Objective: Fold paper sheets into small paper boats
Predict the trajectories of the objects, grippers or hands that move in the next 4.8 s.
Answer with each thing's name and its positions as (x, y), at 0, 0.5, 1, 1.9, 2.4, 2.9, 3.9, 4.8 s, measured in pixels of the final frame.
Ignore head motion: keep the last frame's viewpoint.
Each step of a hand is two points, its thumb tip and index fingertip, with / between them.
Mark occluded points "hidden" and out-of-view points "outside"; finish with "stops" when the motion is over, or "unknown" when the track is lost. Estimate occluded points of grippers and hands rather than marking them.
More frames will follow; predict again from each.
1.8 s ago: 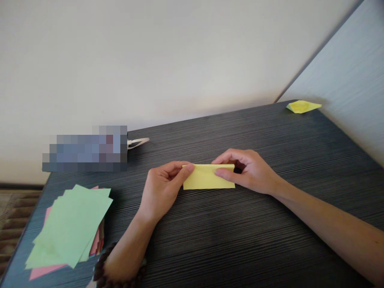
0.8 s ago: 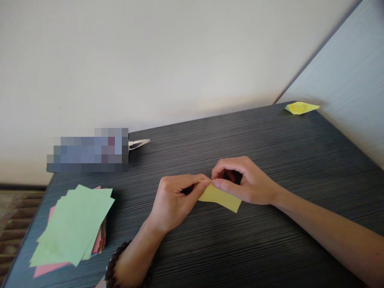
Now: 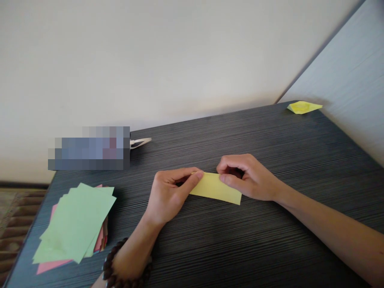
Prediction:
yellow paper sheet: (215, 187) (205, 183) (208, 199) (213, 192) (223, 192) (212, 195) (225, 188) (206, 187)
left hand: (201, 174)/(204, 176) (195, 170)/(197, 172) (199, 182)/(203, 175) (198, 185)/(203, 186) (189, 182)/(194, 184) (207, 186)/(210, 190) (193, 184)/(195, 186) (197, 180)/(200, 184)
right hand: (222, 177)/(226, 181) (226, 177)/(226, 180) (227, 184)/(229, 189) (224, 185)/(228, 187) (232, 181)/(237, 184) (220, 187)/(222, 188) (229, 176)/(232, 179) (229, 177)/(232, 180)

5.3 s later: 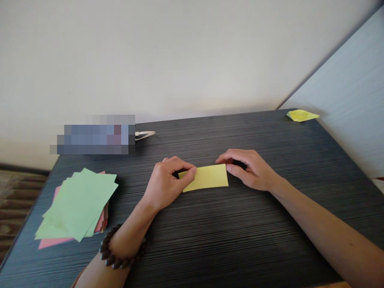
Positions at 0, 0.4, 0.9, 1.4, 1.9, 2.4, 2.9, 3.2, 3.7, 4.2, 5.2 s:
left hand: (194, 170)/(195, 175) (197, 175)/(206, 168) (199, 177)/(209, 169) (206, 182)/(208, 172) stops
right hand: (228, 167)/(220, 167) (217, 168)/(218, 167) (225, 179)/(213, 172) (224, 182)/(212, 170) (228, 180)/(215, 175) (228, 181)/(214, 176) (226, 183)/(214, 179) stops

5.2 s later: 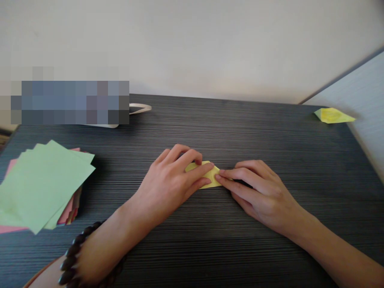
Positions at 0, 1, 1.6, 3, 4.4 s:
left hand: (208, 178)/(213, 167) (212, 175)/(212, 168) (214, 177)/(213, 168) (210, 172)/(211, 166) (205, 168)/(193, 171)
right hand: (230, 185)/(217, 179) (227, 178)/(218, 175) (232, 179)/(222, 176) (232, 177)/(222, 174) (214, 200)/(214, 169)

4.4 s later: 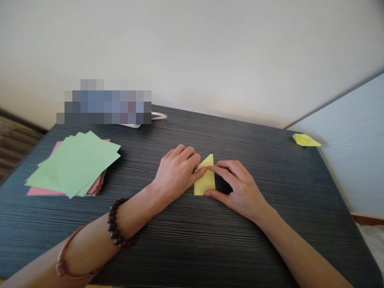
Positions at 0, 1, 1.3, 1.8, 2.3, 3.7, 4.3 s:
yellow paper sheet: (205, 178) (207, 161) stops
left hand: (204, 167)/(194, 169) (207, 171)/(208, 171) (207, 171)/(204, 172) (207, 169)/(203, 170) (203, 173)/(214, 166) (205, 176)/(210, 169) (207, 181)/(206, 174)
right hand: (209, 192)/(211, 168) (219, 176)/(218, 173) (220, 171)/(223, 171) (221, 170)/(222, 171) (220, 170)/(225, 173) (219, 169)/(225, 172) (222, 170)/(224, 168)

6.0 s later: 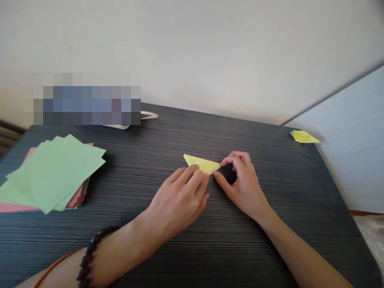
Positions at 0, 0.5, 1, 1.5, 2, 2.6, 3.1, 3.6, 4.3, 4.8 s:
yellow paper sheet: (202, 166) (205, 168) (205, 167) (205, 170) (206, 174) (207, 182) stops
left hand: (207, 192)/(209, 179) (206, 192)/(207, 189) (206, 192)/(208, 187) (205, 193)/(209, 188) (199, 177)/(204, 165) (199, 174)/(202, 174) (195, 175)/(201, 173) (189, 178)/(205, 177) (186, 188)/(202, 177) (191, 188)/(202, 178)
right hand: (217, 174)/(221, 166) (221, 173)/(223, 168) (218, 175)/(222, 168) (231, 169)/(226, 164) (215, 178)/(212, 167) (217, 177)/(214, 174) (221, 177)/(214, 172) (226, 181)/(215, 178) (228, 186)/(216, 179) (229, 189)/(213, 175)

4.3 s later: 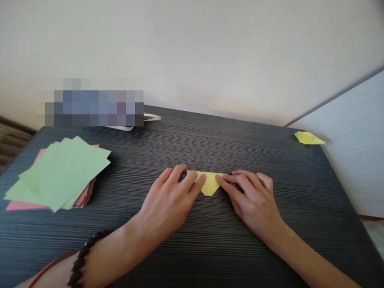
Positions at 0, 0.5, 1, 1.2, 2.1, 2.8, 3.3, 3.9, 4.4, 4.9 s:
yellow paper sheet: (209, 182) (209, 183) (209, 182) (209, 182) (209, 182) (209, 182) (209, 182) (211, 188) (213, 189) (212, 175)
left hand: (189, 188)/(204, 178) (194, 189)/(205, 179) (192, 187)/(200, 177) (192, 188)/(203, 180) (192, 184)/(197, 178) (193, 187)/(203, 179) (192, 183)/(195, 180) (202, 184)/(201, 179) (208, 186)/(209, 184) (199, 184)/(206, 182)
right hand: (231, 187)/(218, 180) (231, 190)/(216, 176) (233, 189)/(220, 178) (231, 189)/(216, 178) (233, 190)/(221, 178) (227, 189)/(215, 176) (232, 189)/(222, 178) (220, 186)/(220, 181) (223, 187)/(224, 184) (225, 185)/(220, 184)

